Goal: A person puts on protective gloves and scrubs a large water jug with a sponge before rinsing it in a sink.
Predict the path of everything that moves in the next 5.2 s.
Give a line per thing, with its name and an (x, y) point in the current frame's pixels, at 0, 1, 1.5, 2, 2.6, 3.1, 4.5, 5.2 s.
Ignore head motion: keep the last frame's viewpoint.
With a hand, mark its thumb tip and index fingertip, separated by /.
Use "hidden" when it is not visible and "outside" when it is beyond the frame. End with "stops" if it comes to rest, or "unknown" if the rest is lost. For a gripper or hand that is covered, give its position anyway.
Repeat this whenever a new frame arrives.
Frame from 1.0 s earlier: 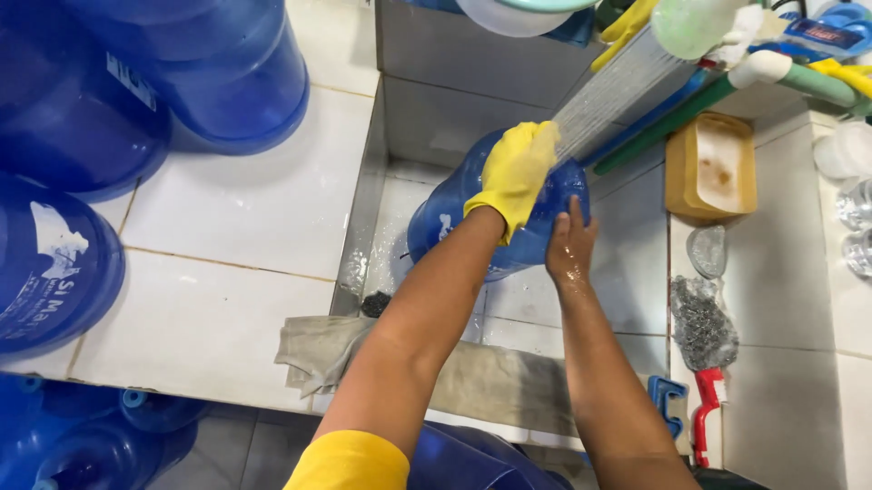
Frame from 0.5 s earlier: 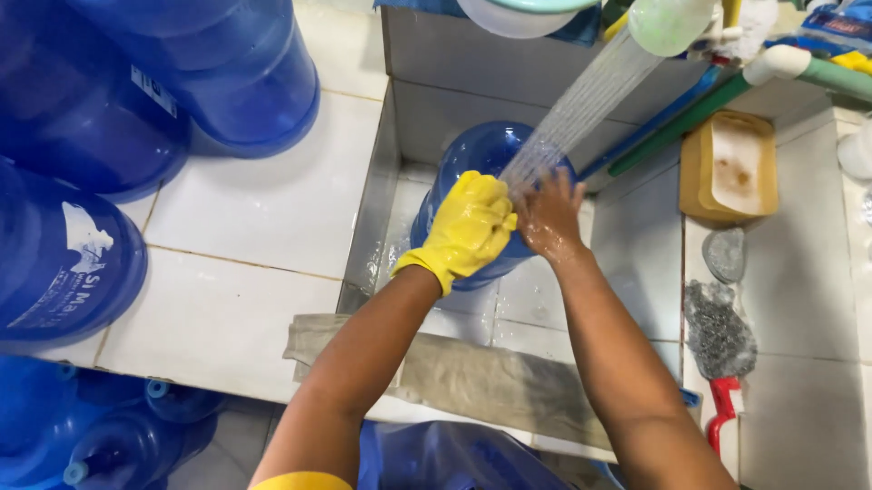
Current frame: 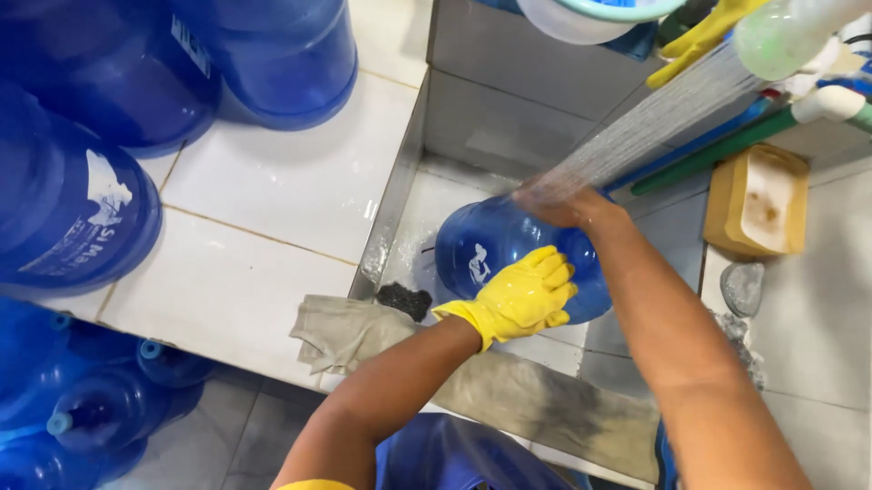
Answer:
large blue water jug: (522, 256) (489, 169) (481, 174) (477, 261) (505, 192) (523, 211) (567, 251) (599, 304)
left hand: (571, 319)/(562, 296) (496, 151)/(499, 138) (489, 155)/(489, 138) (490, 307)/(498, 293) (553, 190)/(545, 189) (577, 234)/(571, 237) (452, 189)/(454, 208) (472, 211)/(467, 241)
right hand: (521, 196)/(511, 200) (530, 186)/(540, 177) (510, 211)/(528, 197) (458, 210)/(465, 202) (738, 127)/(750, 117) (742, 70)/(766, 65) (685, 269)/(692, 246) (738, 321)/(732, 301)

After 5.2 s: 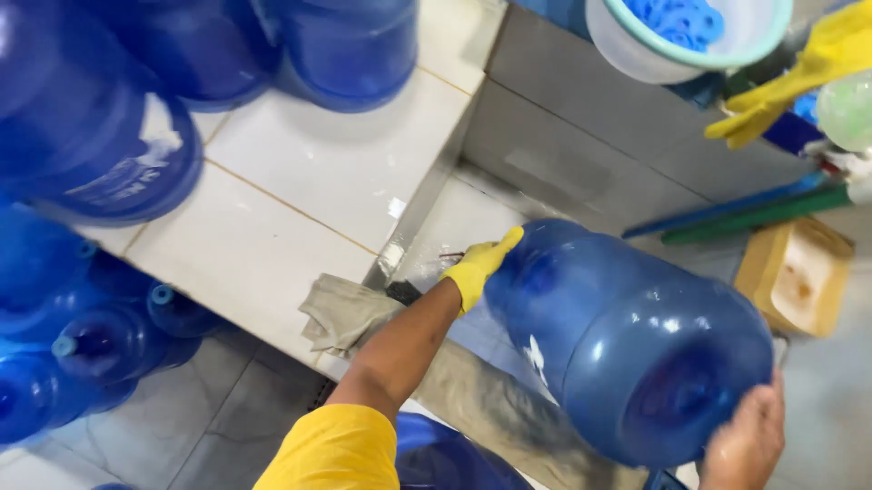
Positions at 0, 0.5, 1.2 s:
large blue water jug: (627, 340) (545, 313) (185, 115)
left hand: (516, 221)/(500, 250) (394, 171)/(404, 181) outside
right hand: (774, 388)/(768, 367) (717, 363)/(700, 307) (253, 82)/outside

